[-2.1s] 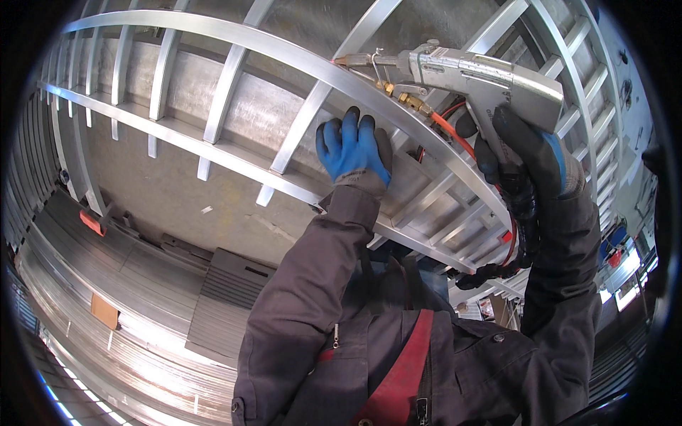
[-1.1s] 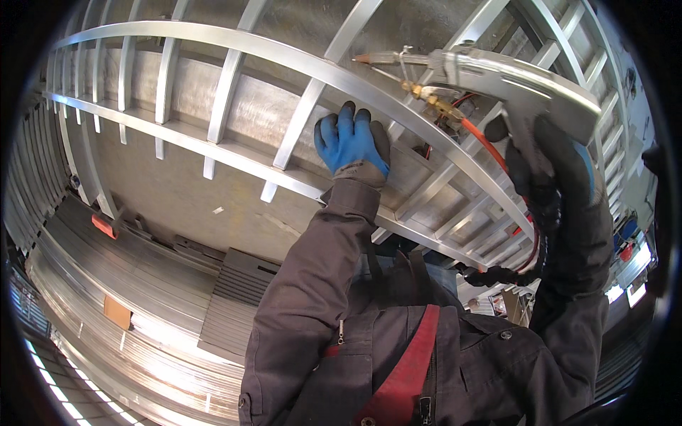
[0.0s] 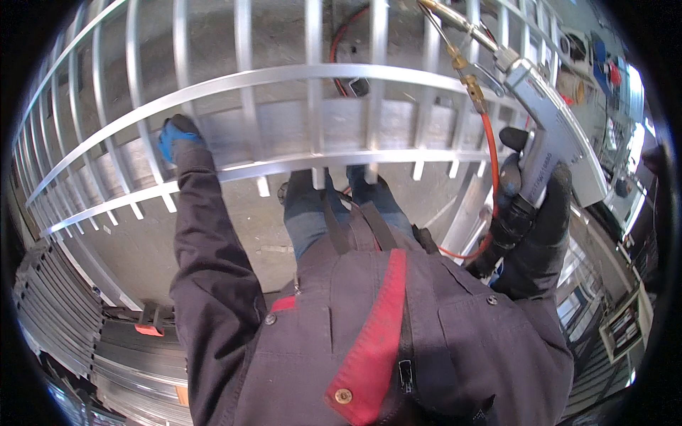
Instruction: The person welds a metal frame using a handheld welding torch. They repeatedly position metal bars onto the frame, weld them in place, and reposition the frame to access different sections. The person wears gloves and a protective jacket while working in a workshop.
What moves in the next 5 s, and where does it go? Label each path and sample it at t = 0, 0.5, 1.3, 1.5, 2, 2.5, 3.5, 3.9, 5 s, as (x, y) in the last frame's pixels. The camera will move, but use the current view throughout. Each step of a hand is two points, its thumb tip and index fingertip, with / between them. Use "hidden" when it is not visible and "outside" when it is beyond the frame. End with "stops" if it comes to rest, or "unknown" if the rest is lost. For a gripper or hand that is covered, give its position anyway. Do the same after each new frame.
silver handheld welding torch: (541, 109) (577, 230) (545, 365) (543, 366) (538, 363) (551, 297) (543, 267) (554, 259) (450, 329)
black and orange torch cable: (469, 264) (523, 290) (491, 352) (485, 361) (480, 357) (511, 319) (497, 301) (513, 292) (411, 330)
left hand: (181, 118)/(183, 124) (335, 204)/(329, 194) (417, 186)/(416, 176) (404, 192)/(405, 182) (431, 188)/(431, 177) (423, 205)/(419, 193) (443, 165)/(438, 156) (439, 165)/(431, 154) (467, 204)/(464, 195)
right hand: (562, 155)/(508, 138) (578, 262)/(557, 229) (506, 317)/(498, 287) (508, 352)/(502, 324) (511, 337)/(506, 308) (543, 319)/(537, 287) (542, 275)/(527, 259) (553, 271)/(540, 250) (450, 328)/(443, 320)

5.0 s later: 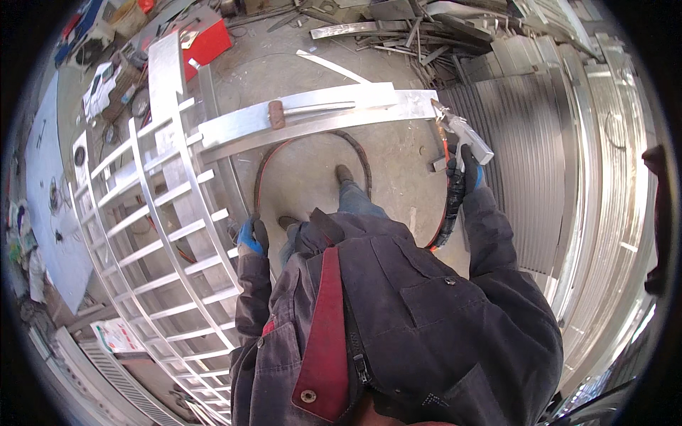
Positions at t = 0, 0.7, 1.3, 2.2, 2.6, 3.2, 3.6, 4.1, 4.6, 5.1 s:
silver handheld welding torch: (467, 136) (414, 111) (408, 107) (405, 106) (412, 110) (441, 102) (330, 112) (142, 177) (107, 253) (104, 274)
black and orange torch cable: (442, 234) (435, 179) (436, 155) (438, 143) (438, 144) (459, 148) (394, 177) (267, 213) (172, 267) (174, 287)
left hand: (258, 222)/(255, 215) (301, 218)/(299, 223) (319, 239)/(318, 243) (330, 244)/(329, 248) (327, 243)/(326, 247) (315, 238)/(314, 241) (287, 274)/(283, 270) (258, 307)/(256, 303) (248, 334)/(247, 339) (258, 344)/(260, 345)
right hand: (463, 144)/(451, 147) (411, 114)/(406, 121) (407, 107)/(407, 116) (401, 101)/(402, 109) (413, 107)/(413, 117) (457, 104)/(441, 106) (354, 120)/(336, 125) (155, 188)/(174, 176) (109, 266)/(125, 240) (106, 290)/(116, 258)

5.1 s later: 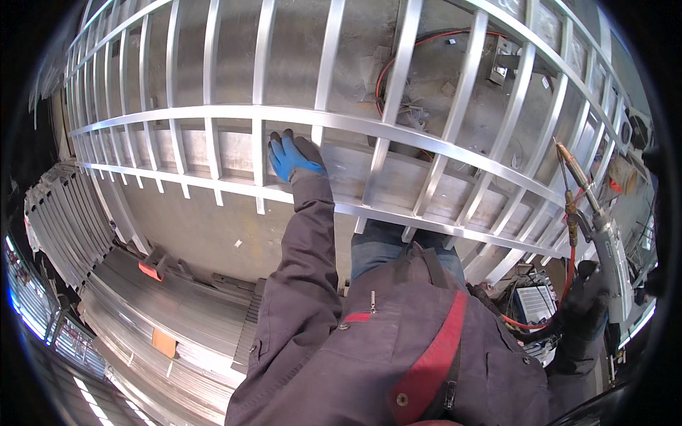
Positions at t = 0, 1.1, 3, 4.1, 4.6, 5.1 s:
silver handheld welding torch: (610, 256) (481, 113) (487, 106) (548, 140) (508, 137) (509, 133)
black and orange torch cable: (517, 330) (503, 222) (507, 216) (521, 227) (517, 216) (514, 214)
left hand: (298, 139)/(288, 133) (299, 141)/(294, 132) (298, 141)/(292, 133) (281, 142)/(281, 132) (293, 147)/(284, 136) (295, 147)/(285, 137)
right hand: (602, 296)/(590, 264) (491, 133)/(488, 141) (493, 130)/(488, 131) (555, 167)/(544, 150) (524, 167)/(512, 151) (521, 161)/(508, 149)

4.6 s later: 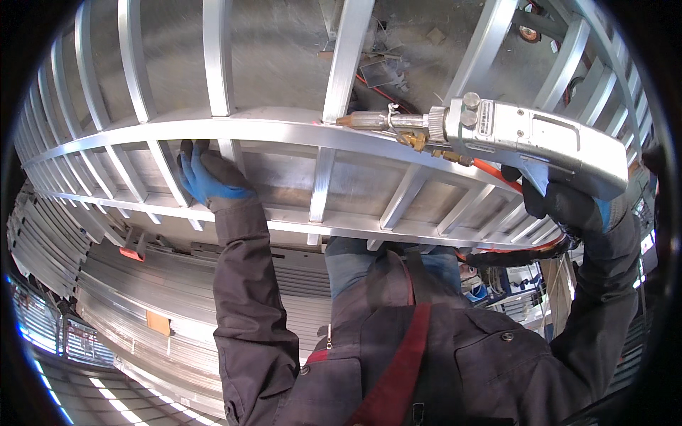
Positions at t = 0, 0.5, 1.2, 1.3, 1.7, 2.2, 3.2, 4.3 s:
silver handheld welding torch: (527, 138) (529, 131) (528, 123) (528, 122) (524, 119) (528, 123) (588, 193) (472, 414)
black and orange torch cable: (517, 257) (514, 252) (514, 251) (514, 252) (509, 250) (508, 251) (527, 271) (409, 396)
left hand: (212, 151)/(201, 136) (214, 152)/(202, 138) (212, 151)/(206, 136) (214, 150)/(207, 136) (214, 146)/(205, 134) (214, 145)/(205, 132) (192, 137)/(188, 127) (214, 95)/(203, 96)
right hand: (544, 194)/(529, 158) (540, 181)/(523, 151) (531, 168)/(518, 145) (531, 159)/(516, 144) (527, 162)/(517, 139) (525, 173)/(509, 149) (582, 223)/(571, 200) (453, 424)/(463, 395)

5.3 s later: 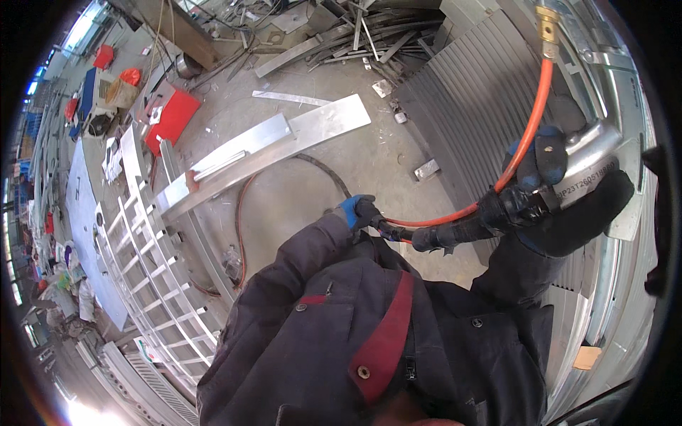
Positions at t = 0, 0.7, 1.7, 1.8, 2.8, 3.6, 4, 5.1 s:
silver handheld welding torch: (607, 149) (575, 17) outside outside hidden (71, 73) (59, 148) (75, 185)
black and orange torch cable: (410, 233) (444, 124) (338, 36) (327, 28) (182, 14) (107, 83) (72, 123) (79, 163)
left hand: (369, 207)/(372, 201) (403, 78)/(409, 80) (325, 36)/(323, 40) (299, 29)/(301, 30) (169, 27)/(165, 29) (111, 86)/(108, 93) (123, 143)/(131, 153) (167, 210)/(176, 212)
right hand: (627, 176)/(561, 140) (575, 16)/(540, 10) outside outside unknown

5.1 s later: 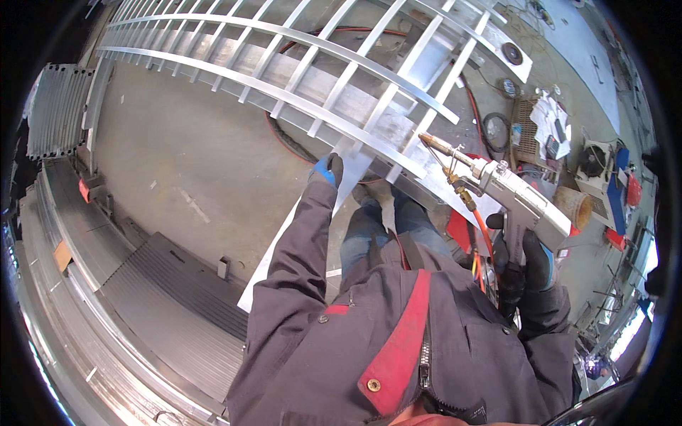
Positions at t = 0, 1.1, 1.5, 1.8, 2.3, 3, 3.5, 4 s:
silver handheld welding torch: (518, 198) (492, 106) (567, 99) (529, 79) (464, 76) (454, 72) (501, 114) (583, 26)
black and orange torch cable: (480, 277) (487, 171) (510, 180) (508, 148) (484, 107) (481, 104) (495, 158) (496, 184)
left hand: (340, 158)/(335, 155) (316, 100)/(301, 96) (328, 73)/(309, 68) (328, 79)/(312, 71) (329, 84)/(319, 74) (332, 84)/(322, 77) (334, 78)/(325, 75) (331, 73)/(322, 71)
right hand: (533, 227)/(499, 220) (508, 116)/(490, 130) (571, 118)/(555, 128) (541, 90)/(522, 104) (479, 71)/(461, 100) (469, 70)/(454, 95) (513, 124)/(499, 141) (529, 111)/(519, 102)

